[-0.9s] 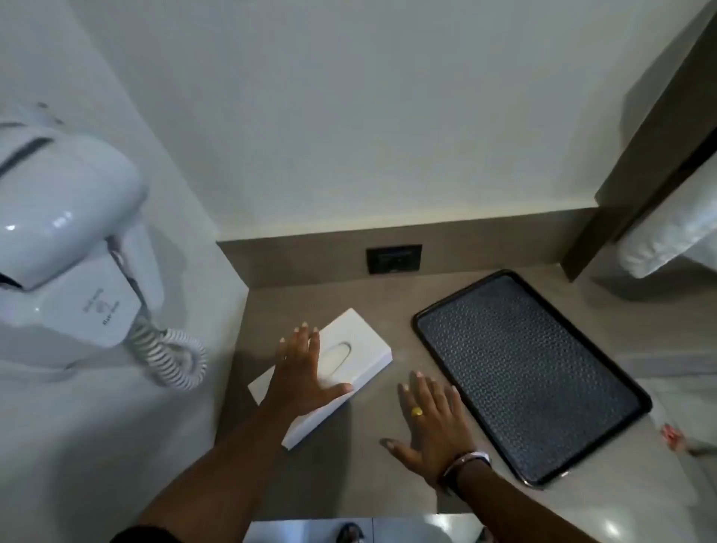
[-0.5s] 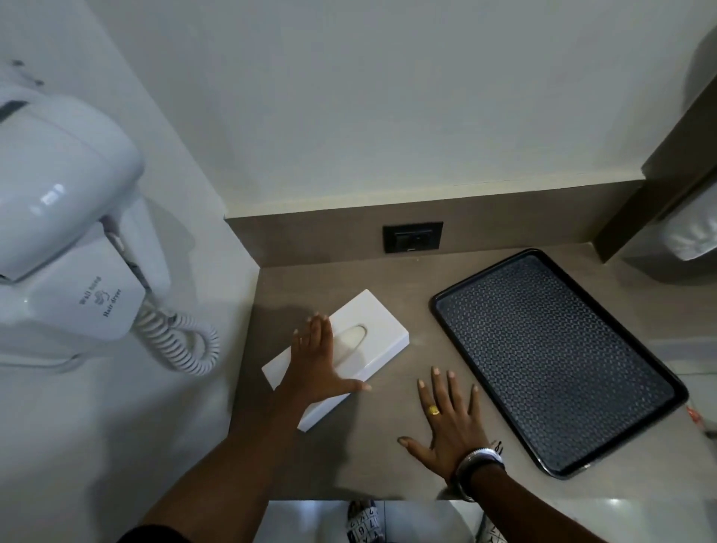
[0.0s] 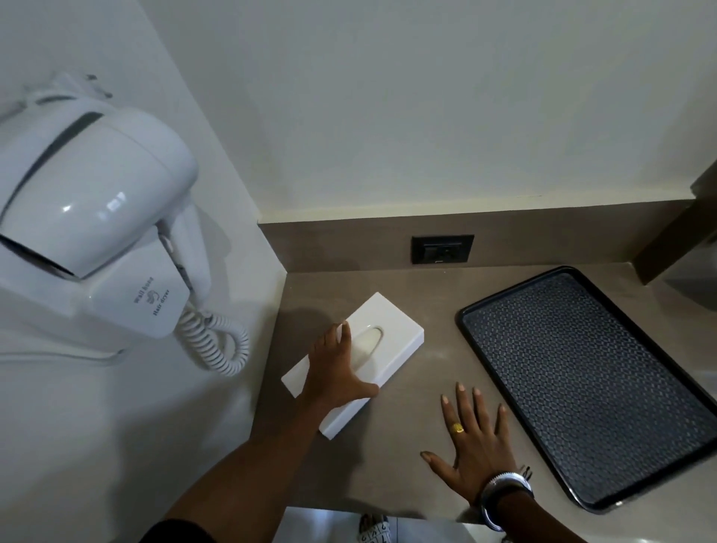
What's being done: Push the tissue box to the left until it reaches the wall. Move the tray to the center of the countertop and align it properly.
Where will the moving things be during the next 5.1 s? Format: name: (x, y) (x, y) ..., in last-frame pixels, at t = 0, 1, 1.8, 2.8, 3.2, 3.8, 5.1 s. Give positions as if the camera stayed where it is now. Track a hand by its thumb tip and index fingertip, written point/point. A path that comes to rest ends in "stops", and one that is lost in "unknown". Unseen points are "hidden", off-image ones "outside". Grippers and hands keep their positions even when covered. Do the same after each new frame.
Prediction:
white tissue box: (354, 362) (303, 328) (296, 314) stops
black textured tray: (592, 381) (592, 381) (592, 381) (592, 381) (588, 382) (548, 366) (517, 353)
left hand: (382, 387)/(349, 323) (344, 345)/(305, 312) (329, 348)/(302, 311) (463, 344)/(446, 335) (506, 318)/(488, 304) (454, 330)/(450, 344) (530, 465)/(482, 405)
right hand: (425, 458)/(447, 411) (431, 442)/(448, 407) (430, 439)/(448, 405) (592, 431)/(630, 412) (668, 459)/(689, 476) (668, 400)/(672, 399) (544, 470)/(560, 418)

